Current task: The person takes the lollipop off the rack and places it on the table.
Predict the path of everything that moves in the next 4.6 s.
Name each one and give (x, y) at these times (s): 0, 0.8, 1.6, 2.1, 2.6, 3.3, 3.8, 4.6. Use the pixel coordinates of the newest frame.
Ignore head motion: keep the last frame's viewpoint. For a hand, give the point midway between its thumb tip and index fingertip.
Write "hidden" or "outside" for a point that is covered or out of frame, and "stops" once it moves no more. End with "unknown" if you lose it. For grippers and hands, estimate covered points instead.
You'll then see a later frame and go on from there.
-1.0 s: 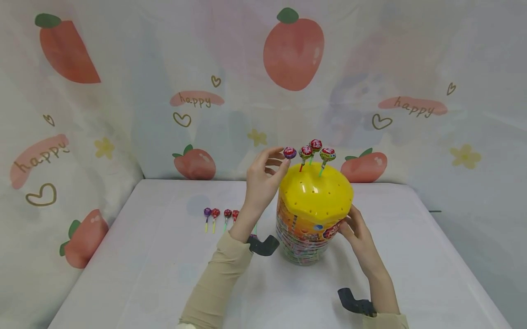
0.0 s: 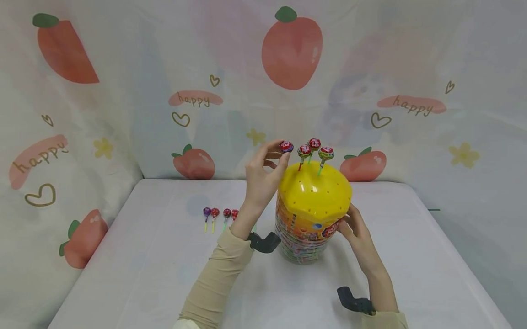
purple lollipop: (286, 147) (265, 181) (251, 211) (237, 219) (233, 229) (232, 235) stops
left hand: (296, 149) (275, 180) (262, 211) (248, 219) (243, 228) (242, 234) (242, 235) (239, 225)

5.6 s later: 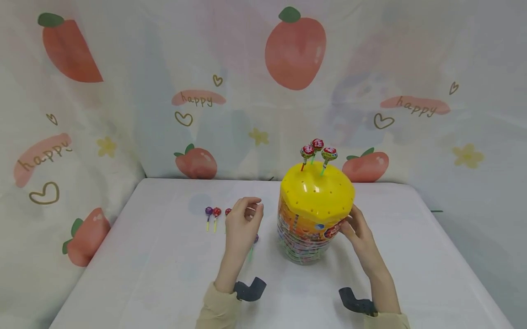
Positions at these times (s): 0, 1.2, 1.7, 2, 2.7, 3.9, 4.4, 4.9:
green lollipop with red stick: (307, 153) (307, 153) (307, 153) (306, 151) (308, 150) (281, 174) (264, 201) (259, 214)
left hand: (271, 203) (300, 165) (310, 153) (315, 153) (317, 152) (290, 177) (274, 202) (270, 215)

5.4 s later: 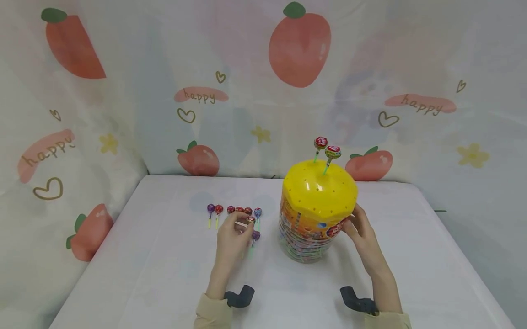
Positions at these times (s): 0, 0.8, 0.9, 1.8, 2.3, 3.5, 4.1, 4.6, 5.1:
green lollipop with red stick: (250, 220) (228, 229) (228, 230) (227, 233) stops
left hand: (261, 220) (238, 228) (237, 229) (237, 231) (238, 223) (284, 200) (314, 179) (333, 161) (343, 155)

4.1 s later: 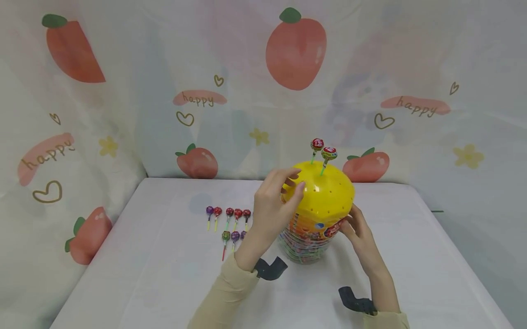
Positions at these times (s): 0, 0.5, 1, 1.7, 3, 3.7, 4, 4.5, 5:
green lollipop with green stick: (329, 154) (329, 154) (329, 153) (332, 150) (275, 201) (244, 209) (236, 213) (220, 220) (216, 228)
left hand: (311, 179) (330, 162) (339, 156) (340, 153) (284, 202) (254, 209) (246, 213) (229, 219) (225, 227)

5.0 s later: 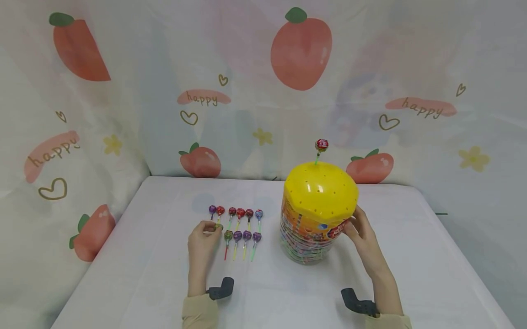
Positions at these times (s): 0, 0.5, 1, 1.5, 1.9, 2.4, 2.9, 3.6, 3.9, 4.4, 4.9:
left hand: (228, 226) (228, 230) (229, 231) (225, 228) (226, 220) (242, 211) (252, 207) (285, 183) (300, 170) (316, 153) (329, 145)

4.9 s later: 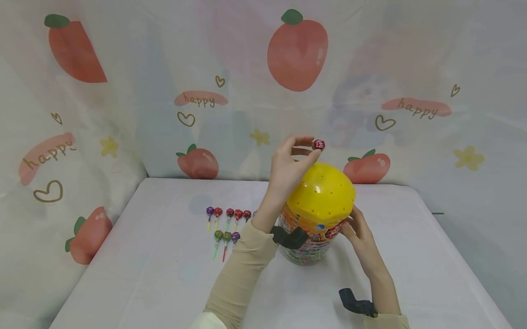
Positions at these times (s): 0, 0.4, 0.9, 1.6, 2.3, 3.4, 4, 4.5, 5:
red lollipop with green stick: (319, 145) (319, 145) (317, 140) (296, 160) (272, 193) (237, 211) (213, 218) (208, 227) (209, 229)
left hand: (326, 146) (329, 145) (327, 141) (307, 160) (283, 192) (249, 209) (224, 218) (219, 225) (219, 229)

